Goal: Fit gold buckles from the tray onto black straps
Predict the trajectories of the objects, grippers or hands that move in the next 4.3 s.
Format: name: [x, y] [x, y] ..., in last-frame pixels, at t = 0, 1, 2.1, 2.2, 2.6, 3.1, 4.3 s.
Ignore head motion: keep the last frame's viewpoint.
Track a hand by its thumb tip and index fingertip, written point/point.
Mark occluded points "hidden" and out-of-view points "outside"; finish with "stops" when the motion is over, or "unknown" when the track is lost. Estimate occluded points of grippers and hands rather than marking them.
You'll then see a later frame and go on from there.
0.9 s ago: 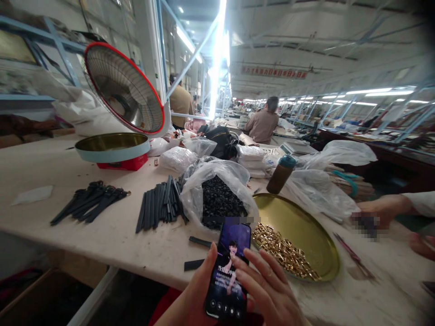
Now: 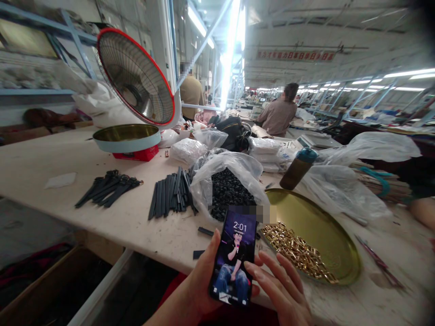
left hand: [219, 230]/[257, 249] [217, 235]/[257, 256] [212, 230]/[247, 248] [213, 230]/[249, 250] [213, 231]/[244, 247] [214, 233]/[245, 248] [211, 234]/[243, 243]
right hand: outside/[254, 275] [261, 311]/[264, 234] outside/[251, 265] outside/[243, 277] outside/[244, 263] outside/[242, 258] outside/[246, 249]

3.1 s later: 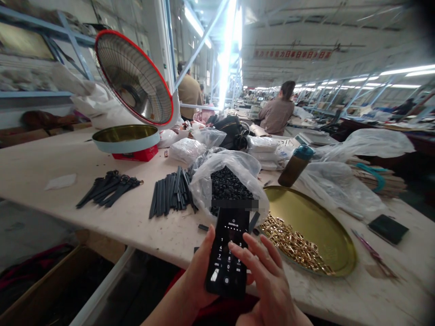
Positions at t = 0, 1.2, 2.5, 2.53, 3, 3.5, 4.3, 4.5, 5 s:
smartphone: [228, 252] [227, 251] [219, 241] stops
left hand: [213, 229]/[243, 242] [211, 230]/[242, 238] [202, 223]/[235, 230] [202, 223]/[235, 230] [202, 225]/[234, 231] [203, 224]/[234, 230] [202, 225]/[234, 231] [202, 225]/[234, 231] [203, 226]/[237, 234]
right hand: outside/[240, 251] [243, 323]/[244, 242] outside/[226, 296] outside/[226, 297] outside/[240, 281] outside/[240, 277] outside/[234, 291] outside/[239, 288] outside/[241, 282]

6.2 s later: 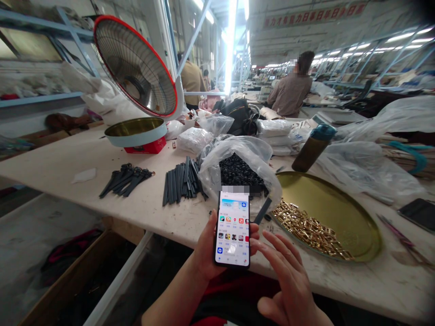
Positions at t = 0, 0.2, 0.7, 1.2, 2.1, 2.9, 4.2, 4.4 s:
smartphone: [232, 227] [233, 228] [235, 230] [239, 233] [238, 234] [236, 234] [240, 233] [240, 233]
left hand: [215, 211]/[250, 220] [215, 212]/[248, 217] [218, 214]/[247, 219] [222, 217]/[250, 220] [219, 217]/[249, 223] [219, 216]/[251, 224] [224, 217]/[251, 221] [225, 217]/[250, 221]
right hand: [261, 313]/[259, 246] [261, 310]/[259, 244] [257, 296]/[258, 237] [242, 297]/[240, 234] [262, 296]/[259, 242] [260, 299]/[256, 247] [258, 286]/[254, 238] [245, 289]/[241, 234]

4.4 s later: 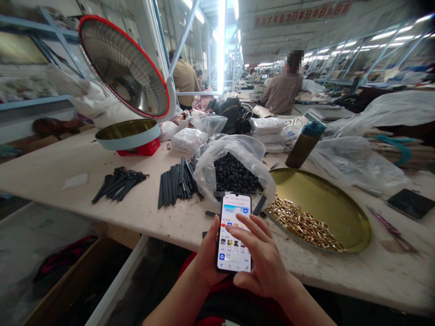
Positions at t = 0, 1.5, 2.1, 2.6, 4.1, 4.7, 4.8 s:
smartphone: [235, 232] [223, 224] [224, 223] [223, 222] stops
left hand: [220, 217]/[244, 220] [208, 212]/[234, 214] [209, 211]/[233, 213] [207, 211]/[231, 213] [209, 212]/[230, 213] [205, 212]/[229, 213] [205, 211]/[229, 211]
right hand: [239, 288]/[234, 234] [243, 262]/[240, 221] [242, 259]/[240, 221] [239, 258]/[237, 217] [225, 268]/[223, 221] [234, 265]/[233, 225] [232, 263]/[231, 226]

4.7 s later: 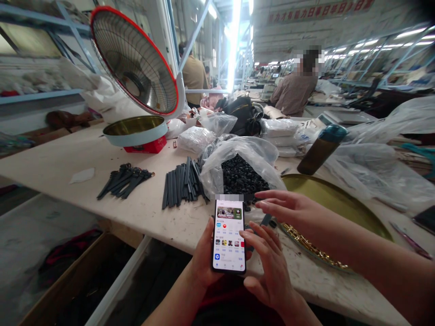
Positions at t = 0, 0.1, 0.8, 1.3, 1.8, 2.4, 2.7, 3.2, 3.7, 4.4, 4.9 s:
smartphone: [229, 235] [229, 234] [229, 228] [242, 226] [229, 228] [231, 229] [234, 231] [234, 234] [233, 234] [252, 216] hidden
left hand: [212, 219]/[238, 222] [213, 218]/[238, 219] [214, 211]/[240, 214] [224, 206]/[255, 213] [215, 211]/[239, 217] [214, 212]/[244, 220] [218, 215]/[245, 220] [221, 217]/[245, 222] [221, 218]/[243, 221] [229, 198]/[270, 211] [352, 275]/[372, 271]
right hand: [246, 287]/[244, 238] [244, 284]/[242, 239] [244, 294]/[241, 246] [250, 203]/[241, 195] [227, 297]/[230, 239] [246, 290]/[248, 244] [238, 295]/[240, 244] [234, 294]/[237, 244] [237, 233]/[229, 224] [263, 201]/[257, 200] [301, 246]/[289, 241]

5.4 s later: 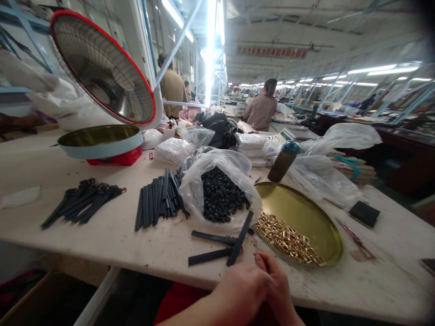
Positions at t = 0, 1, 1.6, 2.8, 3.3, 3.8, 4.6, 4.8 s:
black strap: [240, 238] [227, 257] [222, 273] [237, 283] [234, 287] [241, 281] [236, 263] [235, 269]
small black keeper loop: [251, 232] hidden [253, 250] [253, 274] [250, 273] hidden hidden hidden
left hand: [257, 274]/[261, 282] [236, 238]/[235, 233] [229, 256]/[232, 245] [234, 287]/[232, 302] [234, 291]/[232, 307] [238, 288]/[236, 302] [239, 261]/[237, 273] [238, 271]/[236, 281]
right hand: [256, 257]/[252, 256] [250, 230]/[247, 231] [257, 253]/[252, 249] [252, 281]/[251, 275] [247, 282]/[246, 278] [244, 286]/[243, 281] [272, 223]/[271, 226] [262, 220]/[265, 223]

